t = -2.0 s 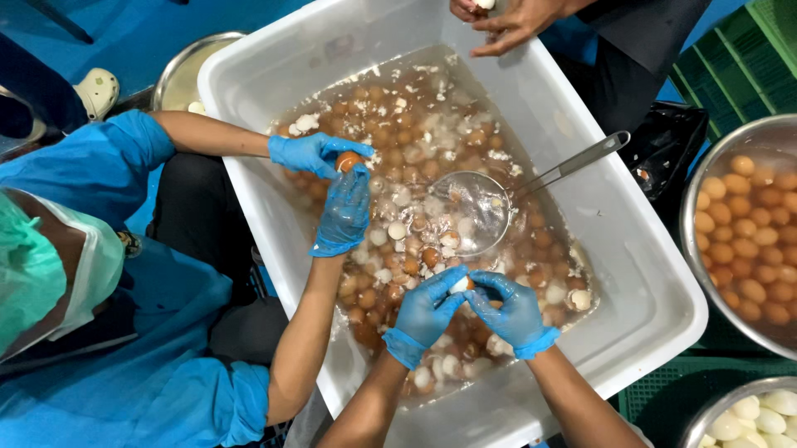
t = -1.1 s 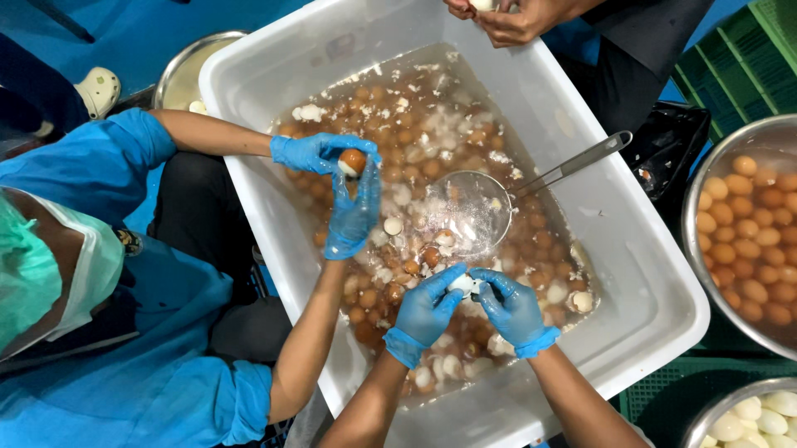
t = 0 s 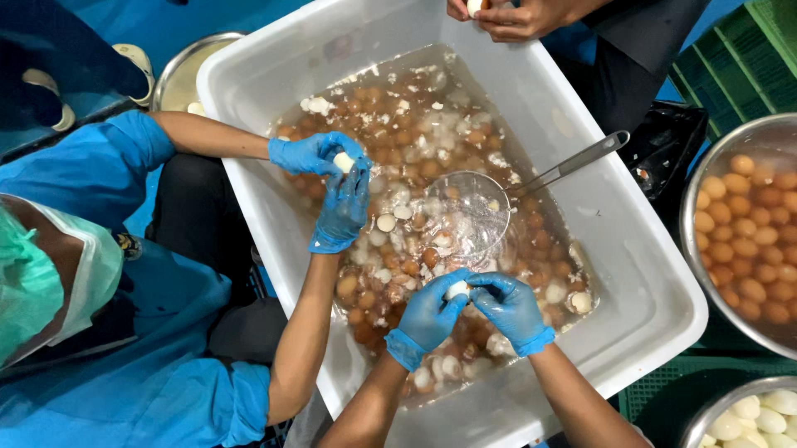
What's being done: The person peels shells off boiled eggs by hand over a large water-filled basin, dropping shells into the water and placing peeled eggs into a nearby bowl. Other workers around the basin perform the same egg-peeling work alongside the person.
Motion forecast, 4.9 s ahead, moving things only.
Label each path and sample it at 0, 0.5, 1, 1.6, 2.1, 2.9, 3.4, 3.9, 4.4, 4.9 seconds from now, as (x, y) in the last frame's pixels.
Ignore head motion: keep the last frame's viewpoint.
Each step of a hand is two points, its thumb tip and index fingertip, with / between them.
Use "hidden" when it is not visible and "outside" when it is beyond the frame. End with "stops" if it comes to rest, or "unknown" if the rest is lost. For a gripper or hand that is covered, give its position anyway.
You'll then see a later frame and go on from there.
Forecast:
boiled egg, mostly peeled white: (457, 291) (458, 289) (442, 280) (449, 285) (438, 289) (445, 294) (444, 301) (439, 297) (458, 277) (479, 278)
left hand: (463, 298)/(464, 272) (450, 288)/(461, 272) (437, 275)/(444, 263) (448, 278)/(454, 268) (431, 268)/(451, 264) (438, 272)/(454, 272) (444, 279)/(465, 273) (436, 272)/(460, 276) (431, 267)/(452, 260) (449, 281)/(454, 260)
right hand: (477, 296)/(471, 280) (490, 282)/(484, 275) (495, 286)/(486, 277) (462, 305)/(466, 291) (473, 314)/(470, 301) (468, 320)/(463, 310) (458, 309)/(459, 288) (480, 292)/(474, 283) (467, 293)/(466, 264) (483, 285)/(473, 260)

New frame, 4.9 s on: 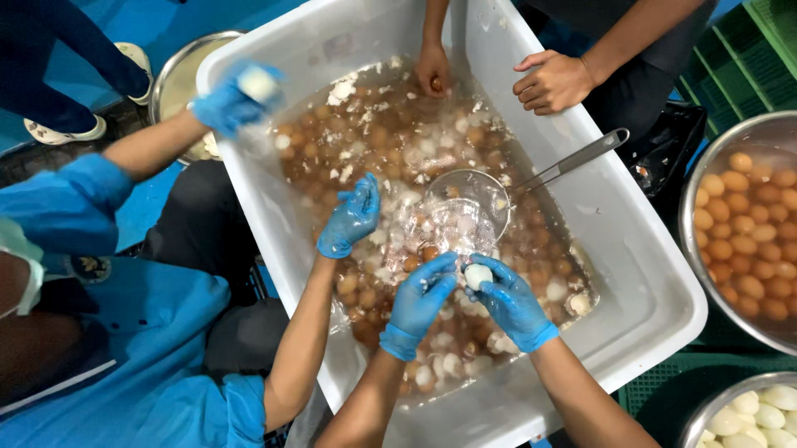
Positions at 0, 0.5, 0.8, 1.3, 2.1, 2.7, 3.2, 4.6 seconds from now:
boiled egg, mostly peeled white: (478, 276) (473, 286) (476, 286) (701, 316) hidden hidden hidden hidden
left hand: (448, 279)/(453, 259) (454, 285)/(456, 276) (439, 275)/(445, 263) (432, 265)/(435, 253) (428, 265)/(434, 257) (426, 266)/(433, 257) (428, 269)/(436, 261) (437, 263)/(447, 255)
right hand: (482, 283)/(472, 259) (474, 297)/(467, 267) (482, 291)/(470, 266) (698, 318)/(701, 293) (737, 406)/(760, 395) (486, 347)/(471, 327) (477, 358)/(474, 339) (540, 420)/(543, 392)

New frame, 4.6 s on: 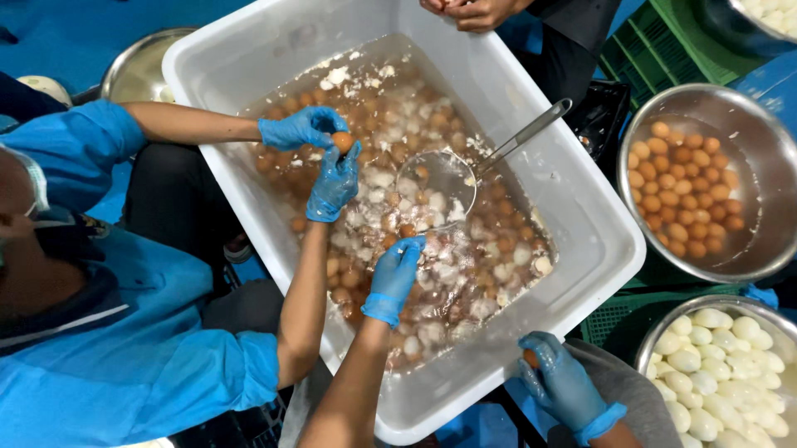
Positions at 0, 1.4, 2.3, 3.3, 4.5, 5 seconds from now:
brown-shelled boiled egg: (532, 357) (430, 263) (430, 259) (431, 260) (437, 277) (433, 267)
left hand: (417, 240)/(425, 234) (436, 270)/(435, 247) (430, 262)/(433, 245) (433, 265)/(434, 246) (434, 270)/(443, 265) (427, 260)/(438, 253)
right hand: (522, 370)/(522, 345) (441, 275)/(436, 247) (443, 272)/(440, 249) (445, 273)/(442, 251) (442, 289)/(436, 258) (447, 279)/(445, 249)

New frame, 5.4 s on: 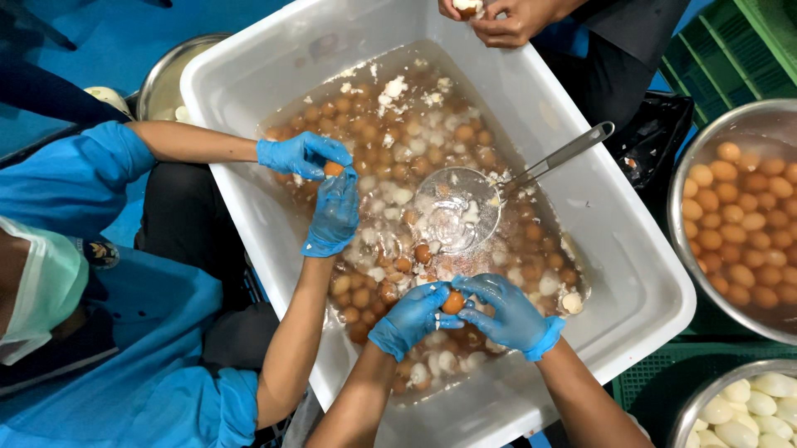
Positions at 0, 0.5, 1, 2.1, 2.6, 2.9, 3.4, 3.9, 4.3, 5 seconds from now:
brown-shelled boiled egg: (452, 301) (451, 286) (447, 286) (452, 290) (451, 290) (453, 295) (455, 290) (452, 287) stops
left hand: (447, 286)/(463, 285) (444, 284)/(455, 269) (446, 283)/(455, 270) (448, 286)/(459, 274) (442, 282)/(457, 271) (446, 287)/(459, 273) (445, 286)/(457, 270) (441, 279)/(453, 268) stops
right hand: (463, 315)/(457, 285) (461, 311)/(464, 275) (457, 304)/(458, 272) (458, 309)/(458, 273) (457, 309)/(456, 275) (460, 311)/(458, 282) (458, 310)/(460, 278) (460, 307)/(461, 273) (463, 305)/(470, 268) (465, 303)/(464, 272)

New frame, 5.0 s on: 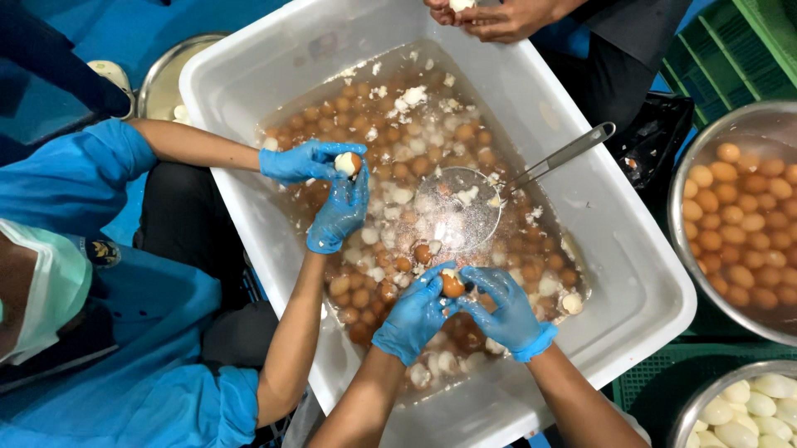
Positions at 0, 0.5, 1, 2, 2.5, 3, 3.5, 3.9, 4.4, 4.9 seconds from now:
left hand: (438, 279)/(451, 264) (442, 281)/(454, 268) (436, 275)/(449, 262) (436, 275)/(448, 260) (441, 278)/(455, 266) (435, 274)/(450, 263) (444, 282)/(464, 271) (435, 270)/(452, 263) (440, 274)/(452, 267) (449, 284)/(464, 277)
right hand: (465, 304)/(464, 273) (461, 306)/(463, 275) (465, 298)/(464, 272) (468, 295)/(466, 270) (468, 295)/(464, 278) (471, 290)/(478, 264) (473, 289)/(477, 265) (474, 292)/(481, 264) (467, 295)/(466, 271) (474, 290)/(472, 270)

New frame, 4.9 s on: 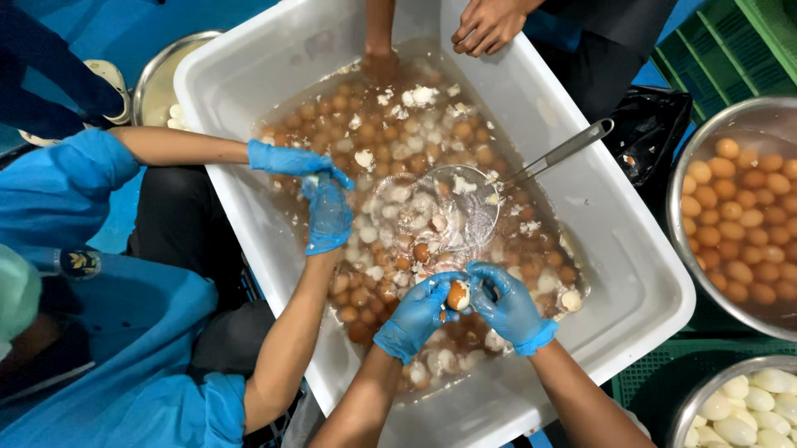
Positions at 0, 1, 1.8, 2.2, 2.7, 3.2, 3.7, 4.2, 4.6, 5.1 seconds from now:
brown-shelled boiled egg: (457, 295) (450, 287) (460, 296) (452, 288) (459, 295) (451, 280) (440, 276) (454, 279) (454, 282) (457, 289)
left hand: (448, 284)/(463, 276) (441, 280)/(452, 269) (450, 287)/(465, 278) (445, 283)/(455, 272) (451, 287)/(464, 278) (449, 283)/(452, 263) (446, 279)/(446, 257) (451, 287)/(453, 260) stops
right hand: (473, 290)/(471, 269) (466, 294)/(465, 280) (489, 270)/(486, 259) (468, 293)/(467, 273) (475, 287)/(472, 272) (478, 277)/(472, 269) (470, 288)/(465, 267) (466, 288)/(462, 266) (473, 289)/(464, 269) (451, 302)/(452, 274)

